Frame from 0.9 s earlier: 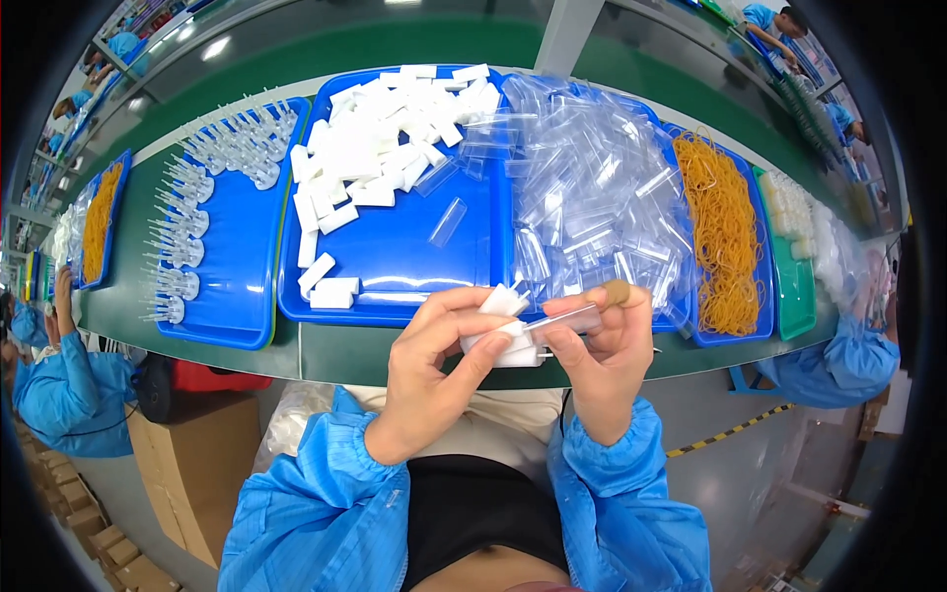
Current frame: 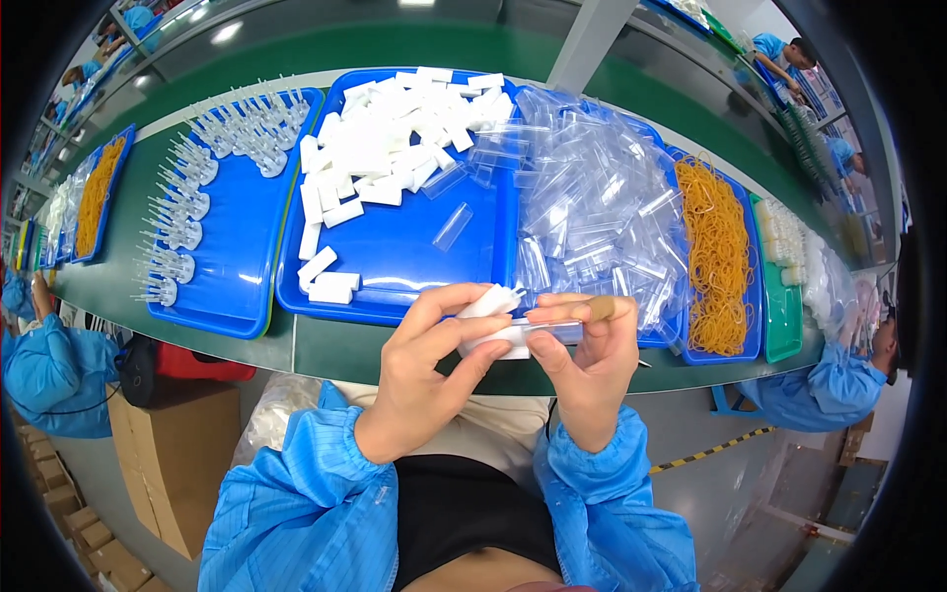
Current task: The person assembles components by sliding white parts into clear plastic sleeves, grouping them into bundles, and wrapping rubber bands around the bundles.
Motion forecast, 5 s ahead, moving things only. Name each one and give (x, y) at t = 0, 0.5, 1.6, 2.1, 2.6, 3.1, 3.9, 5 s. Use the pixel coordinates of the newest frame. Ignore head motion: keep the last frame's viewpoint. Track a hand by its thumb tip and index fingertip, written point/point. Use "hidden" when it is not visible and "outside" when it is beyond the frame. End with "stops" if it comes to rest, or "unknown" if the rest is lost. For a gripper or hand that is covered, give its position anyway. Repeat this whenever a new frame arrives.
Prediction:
bundle of white parts on a pronged holder: (496, 323) (475, 301) (491, 314) (403, 273) (428, 296) (461, 300) (470, 300) (473, 304)
clear plastic sleeve: (547, 333) (509, 305) (508, 318) (415, 281) (446, 305) (479, 316) (490, 322) (490, 333)
clear plastic sleeve: (453, 226) (453, 226) (453, 226) (444, 237) (515, 226) (520, 274) (537, 276) (535, 308)
left hand: (499, 347)/(502, 317) (484, 334)/(488, 294) (483, 346)/(491, 297) (383, 295)/(394, 265) (425, 318)/(407, 285) (466, 327)/(448, 291) (464, 325)/(460, 287) (474, 321)/(481, 291)
right hand: (527, 335)/(579, 305) (502, 345)/(541, 273) (505, 349)/(519, 292) (483, 240)/(449, 195) (512, 231)/(530, 174) (509, 284)/(533, 228) (522, 281)/(556, 241) (511, 317)/(557, 279)

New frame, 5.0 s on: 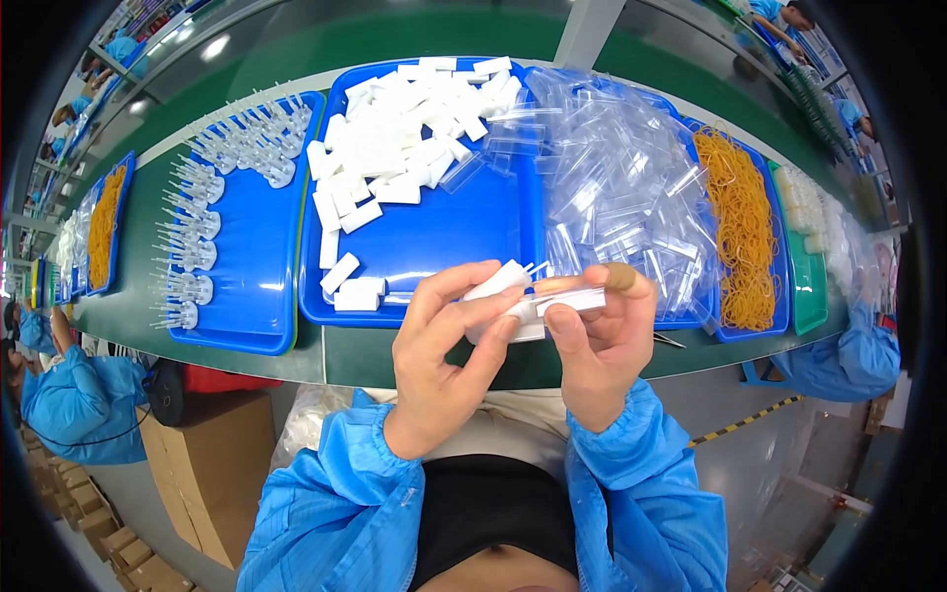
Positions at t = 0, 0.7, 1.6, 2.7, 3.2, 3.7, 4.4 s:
bundle of white parts on a pronged holder: (506, 302) (500, 298) (523, 297) (599, 348) (586, 349) (562, 331) (557, 339)
clear plastic sleeve: (570, 302) (562, 301) (541, 295) (615, 361) hidden hidden hidden
clear plastic sleeve: hidden hidden hidden (701, 308) (662, 354) (620, 322) (614, 338)
left hand: (508, 319)/(513, 288) (512, 323)/(513, 281) (528, 350)/(509, 267) (584, 381)/(600, 338) (578, 384)/(589, 348) (558, 366)/(562, 327) (557, 363)/(564, 333)
right hand: (546, 313)/(590, 270) (540, 310)/(575, 262) (513, 326)/(561, 248) (701, 323)/(716, 303) (656, 351)/(679, 328) (614, 321)/(621, 295) (597, 333)/(621, 316)

